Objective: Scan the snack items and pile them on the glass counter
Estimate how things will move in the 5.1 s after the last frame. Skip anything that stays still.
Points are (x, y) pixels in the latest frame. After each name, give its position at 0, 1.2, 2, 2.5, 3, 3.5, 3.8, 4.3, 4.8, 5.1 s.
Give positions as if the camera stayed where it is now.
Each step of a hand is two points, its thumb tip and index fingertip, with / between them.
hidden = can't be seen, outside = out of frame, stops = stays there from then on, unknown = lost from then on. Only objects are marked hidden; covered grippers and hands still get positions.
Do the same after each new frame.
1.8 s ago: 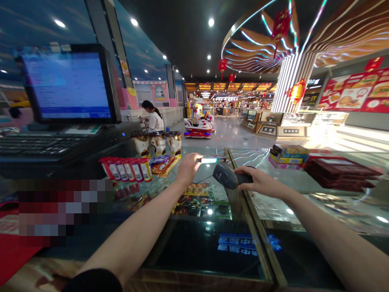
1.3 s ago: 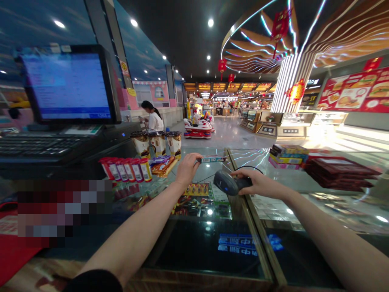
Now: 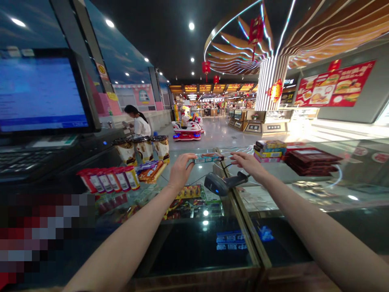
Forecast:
flat blue snack box: (208, 157) (226, 144) (234, 138) (247, 136) (257, 139) (268, 136) (273, 132) stops
left hand: (193, 163)/(196, 158) (209, 158)/(213, 151) (237, 148)/(234, 142) (250, 147)/(239, 138) (253, 149)/(244, 140) (261, 144)/(257, 136) (266, 138)/(262, 130) (265, 139)/(256, 127) stops
right hand: (233, 156)/(229, 154) (239, 147)/(237, 144) (241, 150)/(238, 145) (253, 159)/(244, 146) (272, 153)/(267, 140) (280, 146)/(274, 135) (282, 141)/(281, 131) (287, 141)/(285, 131) (287, 144)/(284, 133) (287, 145)/(283, 133)

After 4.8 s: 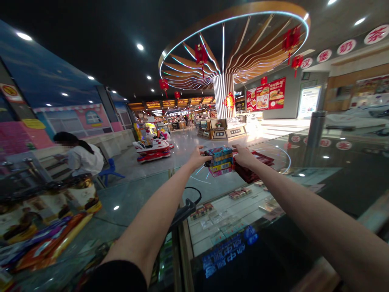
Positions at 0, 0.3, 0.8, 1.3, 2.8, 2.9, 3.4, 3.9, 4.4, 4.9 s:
left hand: (211, 159)/(204, 147) (213, 159)/(204, 148) (206, 159)/(198, 149) (181, 169)/(182, 163) (101, 231)/(107, 221) (98, 233)/(102, 221) (89, 233)/(81, 216) (91, 232)/(82, 216) (92, 234)/(85, 218) (91, 228)/(89, 211)
right hand: (235, 157)/(230, 146) (235, 159)/(230, 146) (237, 159)/(232, 147) (222, 168)/(215, 158) (175, 201)/(167, 197) (174, 201)/(167, 198) (173, 203)/(166, 200) stops

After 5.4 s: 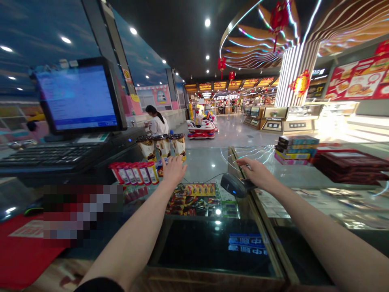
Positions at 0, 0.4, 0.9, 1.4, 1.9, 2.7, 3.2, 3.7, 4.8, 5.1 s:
white and brown snack cup: (178, 144) (178, 144) (179, 145) (184, 144) (198, 143) (194, 144) (193, 145) (210, 150) (223, 160) (223, 158)
left hand: (185, 165)/(184, 156) (187, 158)/(183, 144) (181, 147)/(178, 135) (182, 141)/(187, 137) (195, 146)/(201, 143) (193, 148)/(198, 144) (190, 147)/(187, 136) (207, 153)/(210, 138) (213, 171)/(212, 158) (211, 169)/(210, 157)
right hand: (243, 167)/(235, 163) (243, 168)/(235, 164) (243, 168)/(236, 163) (242, 167)/(236, 164) (243, 167)/(237, 162) (199, 154)/(198, 137) (200, 153)/(198, 141) (216, 155)/(215, 146) (237, 162)/(234, 158) (237, 162)/(236, 162)

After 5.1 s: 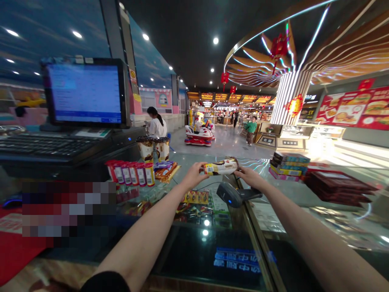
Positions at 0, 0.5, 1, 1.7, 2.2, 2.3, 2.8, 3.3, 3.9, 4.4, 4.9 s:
dark gray barcode scanner: (235, 195) (235, 195) (234, 196) (231, 183) (230, 182) (231, 182) (231, 183) (230, 193) stops
right hand: (234, 172)/(232, 172) (239, 173)/(235, 170) (247, 194)/(239, 183) (240, 195)/(233, 182) (240, 194)/(234, 182) (240, 194)/(234, 182) (240, 194)/(234, 182) (240, 203)/(232, 186) (243, 179)/(236, 173) (232, 172)/(231, 168) (232, 165)/(229, 157)

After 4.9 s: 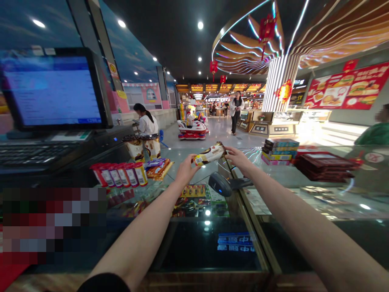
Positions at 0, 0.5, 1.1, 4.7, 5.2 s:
white and brown snack cup: (210, 155) (214, 155) (222, 151) (249, 143) (251, 142)
left hand: (200, 167)/(198, 157) (208, 170)/(206, 157) (220, 150)/(221, 133) (248, 150)/(241, 132) (226, 154)/(225, 139)
right hand: (225, 157)/(221, 148) (225, 147)/(227, 143) (229, 145)/(228, 140) (254, 158)/(246, 149) (245, 159)/(239, 149)

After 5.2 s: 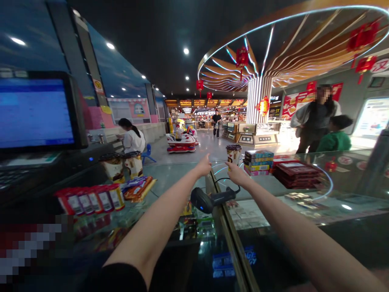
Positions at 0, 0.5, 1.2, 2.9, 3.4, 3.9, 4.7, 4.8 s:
white and brown snack cup: (132, 165) (132, 165) (132, 165) (137, 169) (159, 165) (184, 170) (200, 169) (202, 168)
left hand: (211, 169)/(209, 154) (180, 179)/(183, 165) (144, 171)/(145, 158) (134, 172)/(133, 157) (154, 167)/(156, 152) (177, 171)/(181, 154) (197, 173)/(202, 157) (197, 173)/(203, 158)
right hand: (230, 173)/(223, 163) (209, 176)/(202, 169) (179, 174)/(173, 168) unknown

